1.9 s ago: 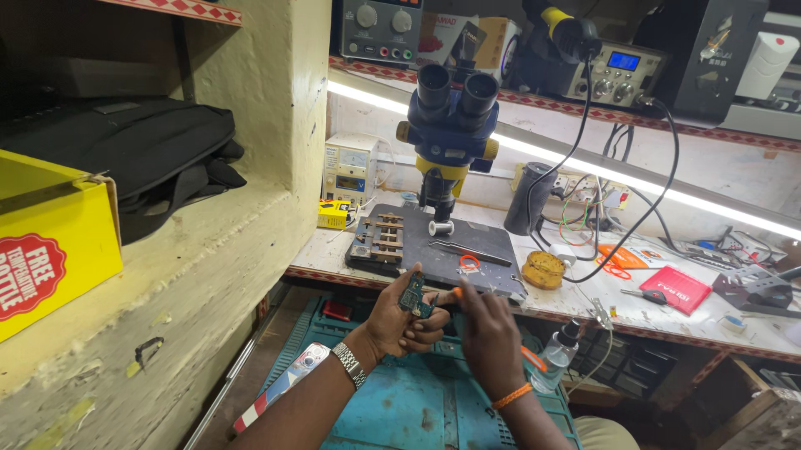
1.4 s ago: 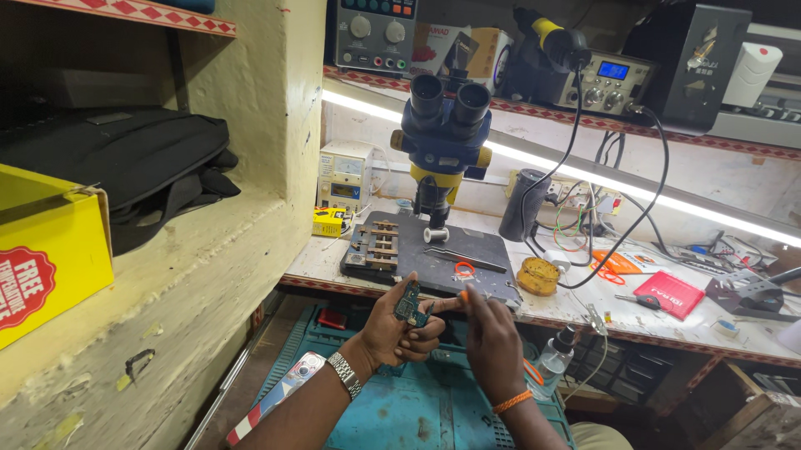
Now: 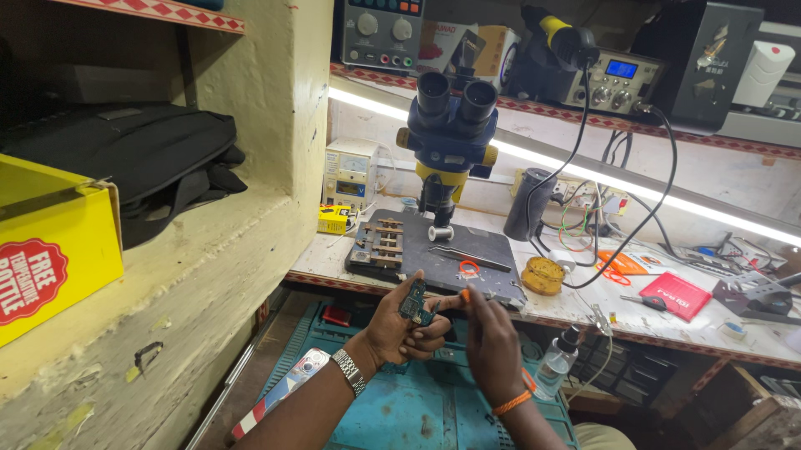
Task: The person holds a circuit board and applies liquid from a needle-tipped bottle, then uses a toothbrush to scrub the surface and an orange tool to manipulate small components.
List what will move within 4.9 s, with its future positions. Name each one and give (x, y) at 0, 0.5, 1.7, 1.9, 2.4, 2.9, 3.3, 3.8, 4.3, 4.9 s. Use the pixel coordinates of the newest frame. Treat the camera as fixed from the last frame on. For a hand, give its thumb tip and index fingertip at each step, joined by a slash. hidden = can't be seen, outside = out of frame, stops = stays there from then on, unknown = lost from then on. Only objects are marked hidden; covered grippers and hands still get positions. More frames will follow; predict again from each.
right hand: (472, 309)/(473, 281) (491, 303)/(493, 280) (480, 302)/(487, 285) (480, 303)/(488, 284) (478, 308)/(488, 282) (478, 310)/(488, 283) (477, 312)/(489, 282) (467, 306)/(481, 306) (474, 309)/(482, 294) (478, 312)/(487, 292)

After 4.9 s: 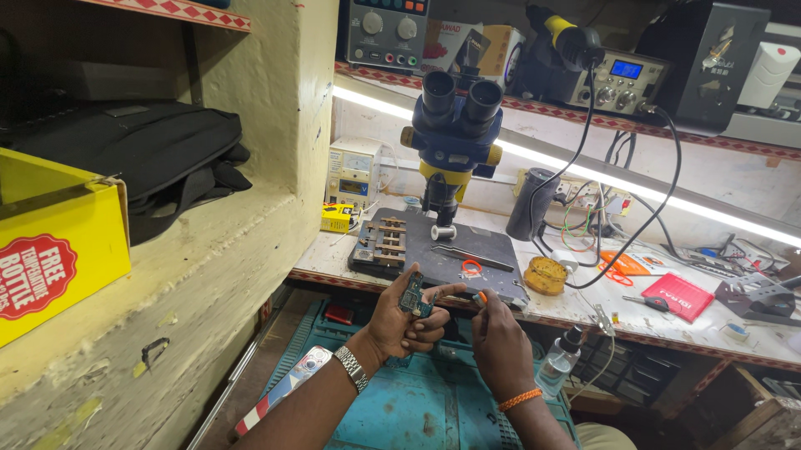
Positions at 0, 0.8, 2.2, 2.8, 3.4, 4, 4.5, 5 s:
small green circuit board: (413, 296) (411, 292) (409, 293) (407, 291) (396, 284) stops
orange and blue toothbrush: (503, 341) (523, 343) (502, 344) (498, 343) (494, 346) (493, 349) (502, 360) (495, 394)
left hand: (411, 260)/(466, 290) (407, 256)/(438, 297) (405, 257)/(428, 299) (402, 255)/(421, 295) (384, 251)/(409, 285) (384, 252)/(411, 285) stops
right hand: (481, 311)/(489, 291) (495, 301)/(503, 304) (474, 305)/(482, 308) (474, 310)/(481, 296) (473, 319)/(479, 290) (467, 321)/(461, 286) (456, 322)/(455, 304) (457, 324)/(463, 310)

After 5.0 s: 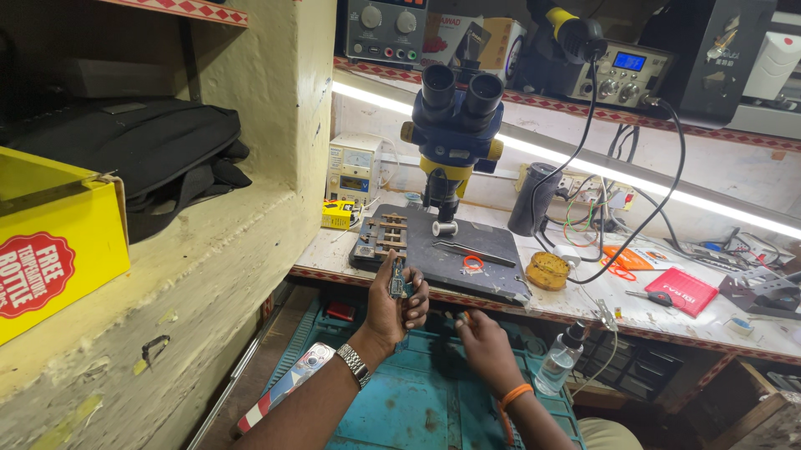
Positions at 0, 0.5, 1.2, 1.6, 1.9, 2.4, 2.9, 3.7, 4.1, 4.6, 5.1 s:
orange and blue toothbrush: (496, 390) (477, 355) (474, 376) (481, 368) (484, 359) stops
right hand: (457, 320)/(463, 306) (489, 320)/(488, 319) (445, 328)/(434, 336) (488, 290)/(454, 332) (519, 290)/(466, 323) (503, 291)/(478, 312) (494, 292)/(476, 308) (483, 298)/(460, 308) (480, 304)/(452, 302) (495, 290)/(458, 311) (482, 301)/(460, 313)

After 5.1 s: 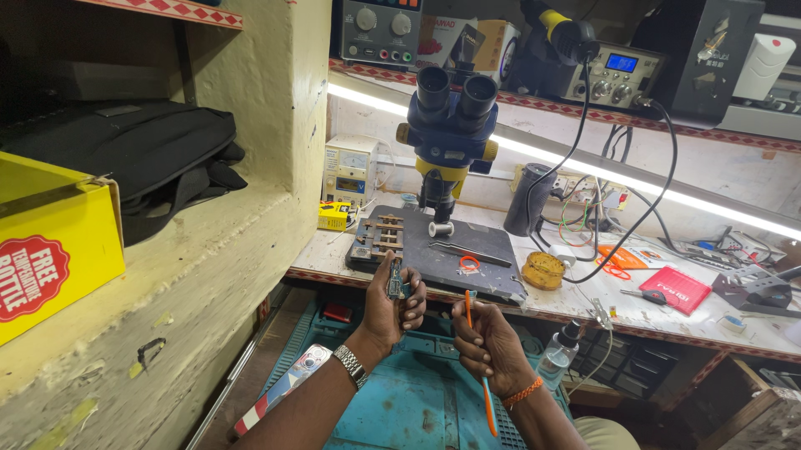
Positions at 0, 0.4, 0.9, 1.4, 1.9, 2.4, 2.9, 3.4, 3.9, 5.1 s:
orange and blue toothbrush: (481, 361) (480, 361) (479, 361) (477, 361) (477, 359) (480, 360) (481, 362) (479, 357) (473, 351) (470, 344)
right hand: (478, 301)/(457, 313) (473, 306)/(447, 308) (471, 312)/(440, 303) (468, 306)/(437, 302) (493, 289)/(443, 308) (479, 298)/(453, 308) (476, 309)/(449, 297) (474, 305)/(451, 299) (474, 301)/(459, 292) (476, 301)/(453, 308)

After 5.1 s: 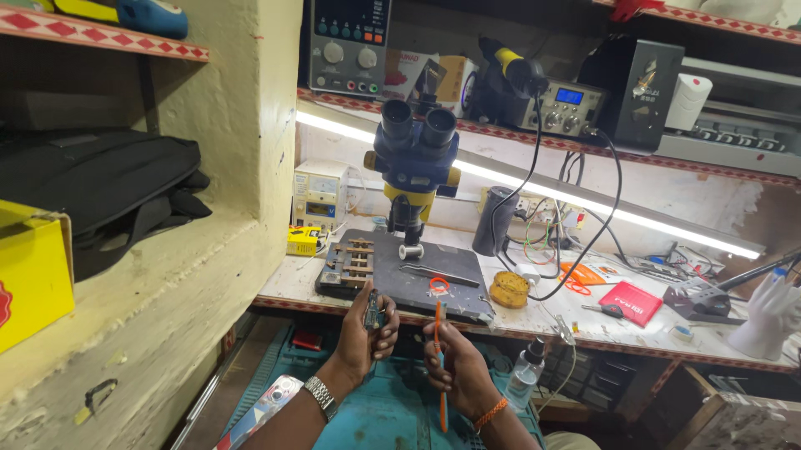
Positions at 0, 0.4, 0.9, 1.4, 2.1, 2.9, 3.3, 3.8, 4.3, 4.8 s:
orange and blue toothbrush: (441, 365) (430, 355) (429, 349) (431, 350) (436, 356) (436, 359) (440, 354) stops
left hand: (367, 280)/(387, 312) (366, 282)/(388, 309) (359, 280)/(402, 295) (360, 279)/(404, 296) stops
right hand: (446, 321)/(424, 330) (428, 333)/(411, 316) (435, 333)/(415, 326) (433, 331)/(424, 326) (434, 331)/(441, 292) (431, 335)/(435, 295) (435, 331)/(439, 299) (441, 327)/(443, 303) (444, 326)/(443, 307) (443, 325)/(444, 321)

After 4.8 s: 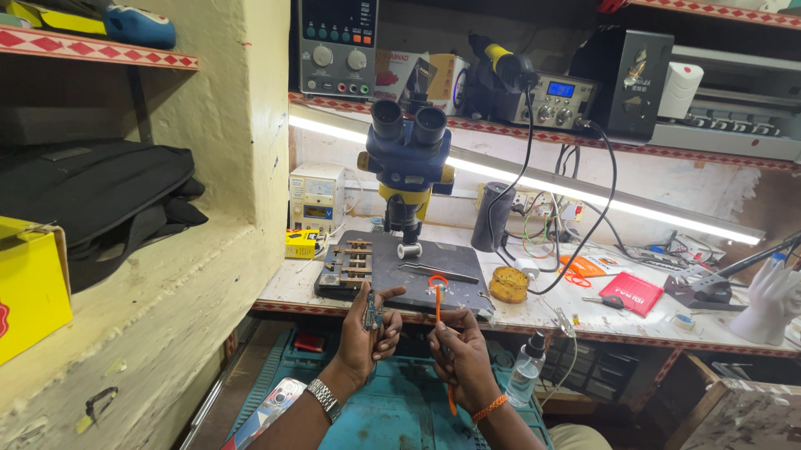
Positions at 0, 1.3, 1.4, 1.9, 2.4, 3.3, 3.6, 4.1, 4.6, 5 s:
orange and blue toothbrush: (444, 350) (446, 351) (447, 350) (446, 348) (445, 349) (444, 352) (446, 351) (443, 344) (411, 355) (413, 356)
left hand: (362, 282)/(406, 292) (361, 282)/(406, 295) (361, 282)/(406, 294) (361, 281)/(405, 293) (362, 280)/(405, 292) (361, 282)/(404, 294) (361, 281)/(404, 293) (345, 278)/(400, 289) (360, 280)/(416, 298) (359, 282)/(416, 301)
right hand: (441, 323)/(442, 318) (442, 322)/(444, 296) (441, 323)/(444, 300) (443, 319)/(442, 308) (443, 322)/(460, 285) (439, 324)/(439, 298) (443, 321)/(442, 312) (430, 330)/(428, 304) (399, 350)/(397, 337) (400, 349)/(400, 341)

